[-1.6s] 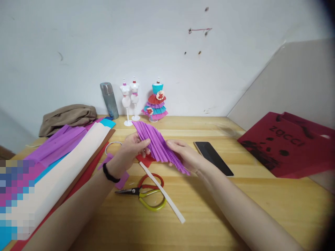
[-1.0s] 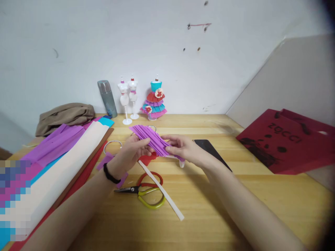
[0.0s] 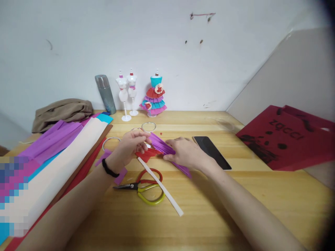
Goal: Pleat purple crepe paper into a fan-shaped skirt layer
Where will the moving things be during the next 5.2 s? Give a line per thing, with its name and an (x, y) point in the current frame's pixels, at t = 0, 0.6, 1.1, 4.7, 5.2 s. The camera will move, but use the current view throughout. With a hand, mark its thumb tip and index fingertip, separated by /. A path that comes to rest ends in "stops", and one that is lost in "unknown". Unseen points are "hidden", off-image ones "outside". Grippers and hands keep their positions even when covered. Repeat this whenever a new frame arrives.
pleated purple crepe paper: (166, 149) (164, 148) (161, 143) (148, 142) (148, 142)
left hand: (149, 138)/(150, 137) (150, 140)/(150, 139) (150, 141)/(150, 140) (163, 148)/(163, 141) (163, 149)/(164, 142)
right hand: (164, 155)/(167, 147) (165, 151)/(168, 149) (171, 147)/(168, 148) (163, 145)/(156, 147) (165, 144)/(159, 145)

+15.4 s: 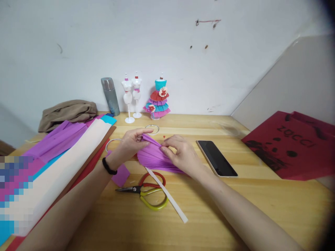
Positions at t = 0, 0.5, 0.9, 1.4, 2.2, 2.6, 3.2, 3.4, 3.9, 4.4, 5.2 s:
left hand: (151, 144)/(154, 131) (151, 144)/(154, 131) (153, 147)/(154, 129) (151, 144)/(152, 140) (148, 139)/(147, 139) (148, 137)/(147, 136) (146, 135)/(146, 133) (144, 134)/(146, 132) (146, 133)/(145, 133) (147, 133)/(146, 130) (150, 138)/(146, 133)
right hand: (162, 147)/(161, 151) (162, 146)/(162, 150) (162, 146)/(162, 150) (161, 148)/(161, 151) (167, 143)/(165, 146) (169, 140)/(169, 143) (170, 139)/(171, 139) (170, 140)/(171, 139) (170, 140)/(172, 140) (170, 141)/(171, 139) (168, 141)/(169, 135)

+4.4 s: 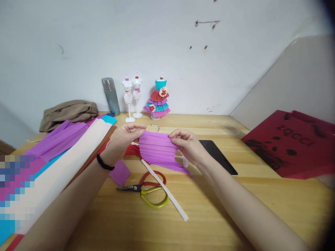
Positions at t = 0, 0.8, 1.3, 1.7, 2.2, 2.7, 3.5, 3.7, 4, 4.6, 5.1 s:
left hand: (147, 131)/(146, 129) (150, 137)/(146, 132) (149, 133)/(147, 130) (148, 130)/(147, 131) (150, 134)/(148, 122) (146, 135)/(150, 128) (146, 132)/(146, 130) (146, 134)/(146, 131) (146, 131)/(145, 133) (147, 132)/(147, 131) (148, 134)/(148, 132)

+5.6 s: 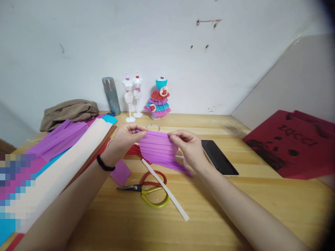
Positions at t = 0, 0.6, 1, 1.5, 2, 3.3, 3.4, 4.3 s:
left hand: (148, 133)/(147, 132) (142, 134)/(144, 135) (145, 136)/(143, 135) (144, 135)/(143, 134) (149, 137)/(145, 133) (146, 133)/(146, 133) (146, 134)/(146, 133) (147, 137)/(145, 137)

